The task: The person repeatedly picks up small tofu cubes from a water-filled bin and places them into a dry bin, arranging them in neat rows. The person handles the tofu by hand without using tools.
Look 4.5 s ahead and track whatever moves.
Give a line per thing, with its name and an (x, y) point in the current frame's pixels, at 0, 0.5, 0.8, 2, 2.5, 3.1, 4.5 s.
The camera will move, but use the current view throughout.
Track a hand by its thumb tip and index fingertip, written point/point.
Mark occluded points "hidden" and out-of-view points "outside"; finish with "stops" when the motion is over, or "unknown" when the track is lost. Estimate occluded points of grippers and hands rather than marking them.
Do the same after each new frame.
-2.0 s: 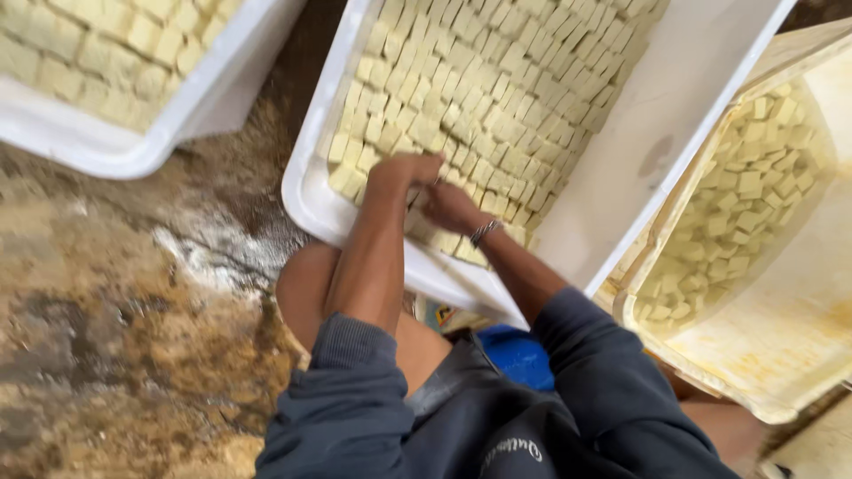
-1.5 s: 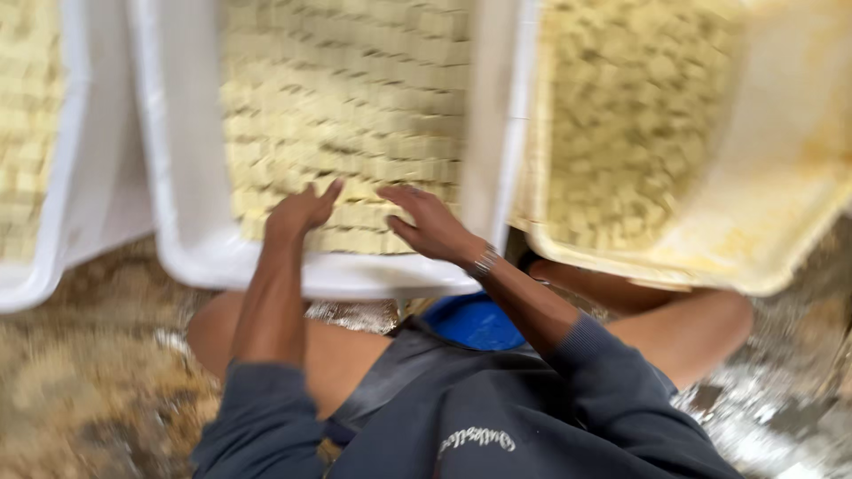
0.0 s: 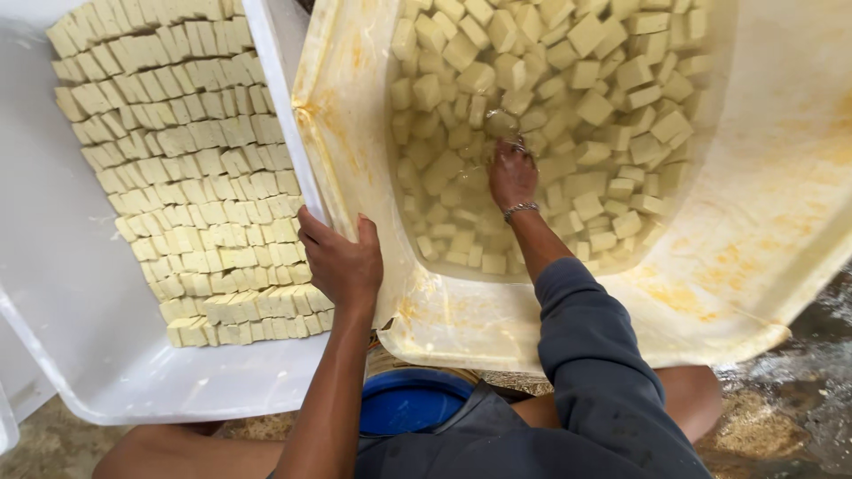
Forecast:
handful of pale tofu cubes: hidden hidden (501, 149) (495, 207) (434, 166) (442, 172) (379, 333)
left hand: (362, 214)/(298, 202) (360, 214)/(296, 203) (356, 216)/(294, 206) (392, 212)/(331, 199) (372, 221)/(311, 207) (371, 230)/(312, 213) (290, 374)/(310, 318)
right hand: (492, 154)/(500, 132) (501, 168)/(508, 140) (504, 181)/(506, 151) (492, 232)/(501, 187) (433, 181)/(429, 153) (444, 196)/(438, 162) (361, 345)/(424, 296)

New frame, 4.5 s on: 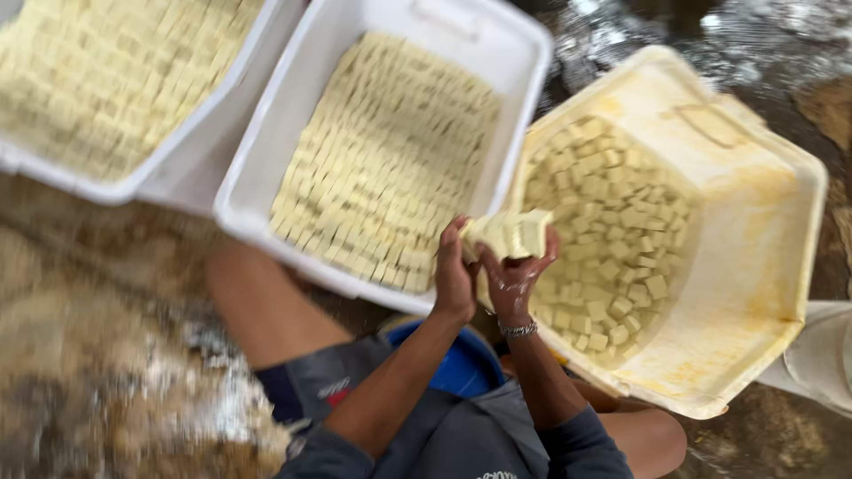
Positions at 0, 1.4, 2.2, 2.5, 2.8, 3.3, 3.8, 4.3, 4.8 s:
left hand: (448, 230)/(465, 214) (109, 177)/(133, 161) (123, 162)/(147, 145) (162, 150)/(181, 140) (248, 165)/(265, 167) (438, 258)/(403, 226) (456, 242)/(423, 219) (462, 247)/(430, 223) (465, 250)/(434, 224)
right hand: (478, 247)/(544, 225) (297, 264)/(286, 243) (275, 255)/(285, 249) (300, 221)/(306, 224) (471, 247)/(467, 245) (451, 353)/(446, 347) (560, 338)/(559, 331) (534, 305)/(547, 294) (529, 294)/(545, 283)

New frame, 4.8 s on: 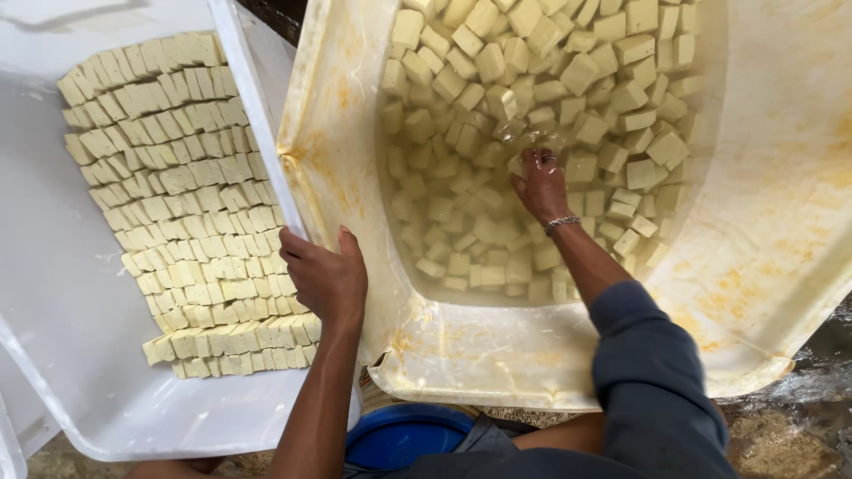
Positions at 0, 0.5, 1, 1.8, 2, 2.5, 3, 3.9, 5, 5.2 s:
handful of pale tofu cubes: (519, 164) (482, 141) (440, 146) (427, 176) (415, 212) (427, 223) (428, 208) (412, 263) (300, 405) (284, 401)
left hand: (345, 229)/(280, 228) (348, 233)/(288, 230) (347, 237)/(288, 234) (340, 236)/(281, 231) (340, 238)/(282, 232) (340, 242)/(282, 235) (337, 240)/(279, 233) (323, 242)/(302, 220) (268, 362)/(291, 339) (271, 369)/(284, 340)
right hand: (514, 176)/(527, 152) (494, 163)/(485, 143) (448, 174)/(445, 143) (440, 207)/(424, 177) (427, 230)/(411, 204) (445, 232)/(422, 219) (437, 223)/(424, 195) (413, 308)/(448, 224) (291, 457)/(260, 464) (287, 460)/(249, 462)

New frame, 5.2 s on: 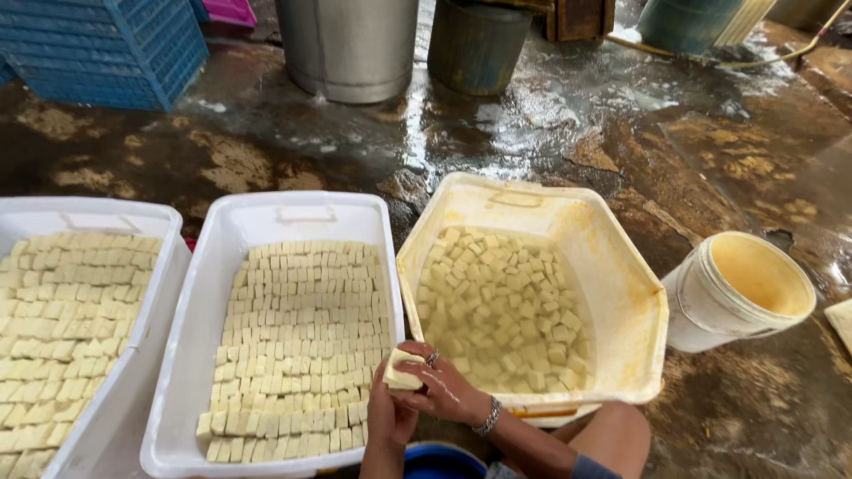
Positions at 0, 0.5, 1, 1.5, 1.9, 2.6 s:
handful of pale tofu cubes: (403, 371) (403, 370) (425, 340) (434, 327) (418, 362) (456, 394)
left hand: (387, 369)/(398, 353) (378, 359)/(390, 347) (389, 337)/(411, 327) (398, 342)/(426, 346) (395, 359)/(393, 359) (442, 372)/(444, 397)
right hand: (403, 401)/(401, 367) (407, 391)/(402, 359) (421, 360)/(436, 322) (429, 358)/(445, 302) (433, 386)/(413, 352) (471, 406)/(468, 401)

